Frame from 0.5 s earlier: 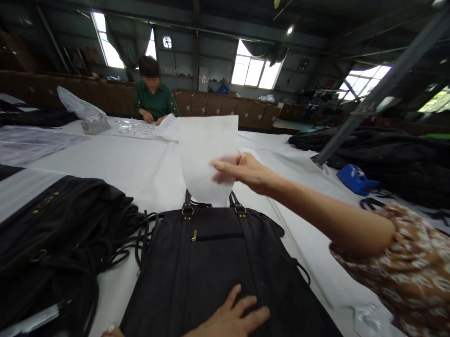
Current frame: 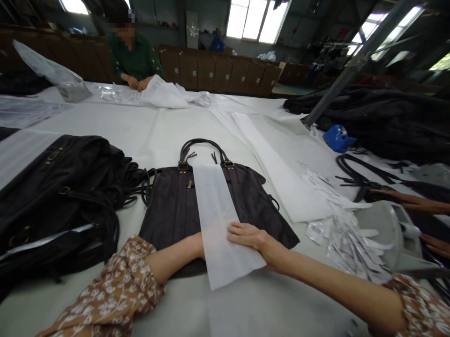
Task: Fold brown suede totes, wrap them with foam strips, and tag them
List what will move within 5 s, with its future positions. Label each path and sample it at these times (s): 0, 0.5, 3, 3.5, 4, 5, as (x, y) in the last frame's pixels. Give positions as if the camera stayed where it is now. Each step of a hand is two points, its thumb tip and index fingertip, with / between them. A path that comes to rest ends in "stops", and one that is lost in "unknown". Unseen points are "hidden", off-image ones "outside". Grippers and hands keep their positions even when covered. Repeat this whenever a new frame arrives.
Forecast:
white foam strip: (221, 223) (221, 221) (214, 203) (213, 204) (214, 206) (218, 216)
right hand: (238, 258)/(226, 240) (245, 257)/(228, 240) (200, 171)/(201, 164) (196, 170)/(202, 160) (195, 169)/(196, 160) (233, 276)/(227, 265)

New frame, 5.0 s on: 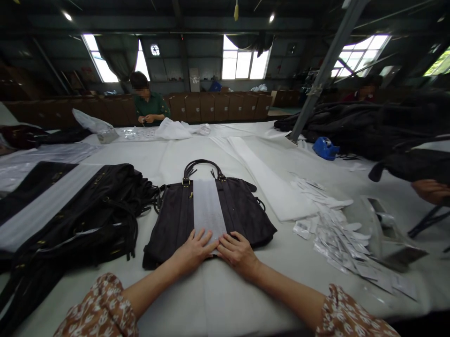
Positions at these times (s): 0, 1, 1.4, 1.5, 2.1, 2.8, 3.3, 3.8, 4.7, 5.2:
white foam strip: (208, 212) (208, 218) (210, 219) (210, 218) (209, 216) (207, 217) (207, 218) (207, 218) (209, 217) (212, 221)
left hand: (211, 256)/(219, 242) (208, 256)/(219, 244) (208, 254)/(220, 243) (207, 254)/(221, 244) (207, 260)/(212, 242) (197, 256)/(205, 242) (198, 252)/(204, 245) (196, 252)/(202, 249) (203, 255)/(211, 245) (204, 259)/(223, 254)
right hand: (220, 255)/(215, 249) outside/(222, 308) (213, 336)/(208, 327) outside/(206, 334) (210, 235)/(206, 224) (215, 258)/(207, 249) (215, 262)/(208, 256) (212, 257)/(212, 252) (216, 262)/(212, 254) (240, 324)/(218, 309)

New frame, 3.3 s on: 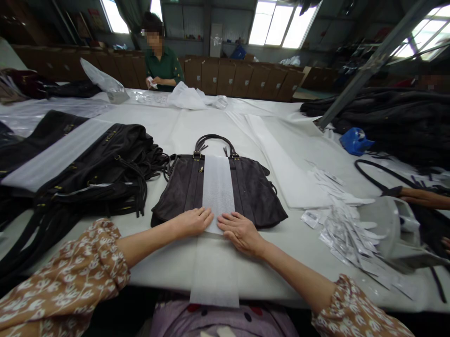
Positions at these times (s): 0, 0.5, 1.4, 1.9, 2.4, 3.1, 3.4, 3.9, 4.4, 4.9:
left hand: (206, 221)/(212, 217) (204, 221)/(210, 219) (211, 225)/(219, 217) (211, 228)/(231, 227) (212, 229)/(231, 229) (214, 232)/(233, 229) (216, 232)/(233, 228) (215, 233)/(221, 219) (211, 231)/(227, 226) (208, 231)/(228, 226)
right hand: (223, 233)/(216, 226) (220, 228)/(220, 224) (224, 233)/(220, 225) (241, 288)/(222, 272) (230, 286)/(220, 274) (235, 226)/(220, 213) (227, 231)/(223, 212) (231, 229)/(226, 218) (234, 232)/(230, 229) (236, 227)/(229, 222)

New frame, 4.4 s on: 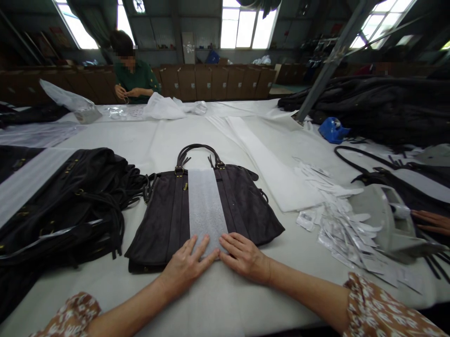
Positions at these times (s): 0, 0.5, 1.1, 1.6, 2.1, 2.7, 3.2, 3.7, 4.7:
white foam strip: (207, 212) (207, 212) (207, 212) (207, 211) (208, 212) (205, 211) (206, 214) (205, 214) (205, 226)
left hand: (201, 259)/(217, 250) (197, 259)/(219, 250) (208, 260)/(220, 247) (209, 259)/(220, 246) (209, 261)/(221, 247) (202, 260)/(216, 249) (199, 266)/(203, 256) (198, 263)/(206, 256) (197, 272)/(208, 261)
right hand: (225, 257)/(221, 254) (226, 253)/(218, 247) (219, 211)/(211, 197) (205, 205)/(199, 194) (208, 214)/(199, 201) (219, 255)/(215, 236) (216, 257)/(215, 250) (231, 280)/(215, 269) (223, 251)/(226, 254)

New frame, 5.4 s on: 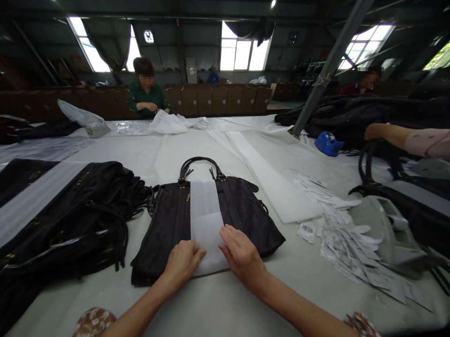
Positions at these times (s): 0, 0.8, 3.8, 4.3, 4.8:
white foam strip: (208, 227) (205, 216) (208, 225) (204, 219) (205, 221)
piece of clear tape: hidden hidden (326, 248) (205, 229) (194, 216)
left hand: (202, 249)/(196, 257) (213, 262)/(213, 237) (226, 270)/(221, 240) (225, 269)/(218, 231) (225, 266)/(215, 229)
right hand: (221, 244)/(217, 231) (208, 249)/(202, 234) (333, 246)/(326, 250) (209, 223)/(208, 227) (197, 216)/(194, 213)

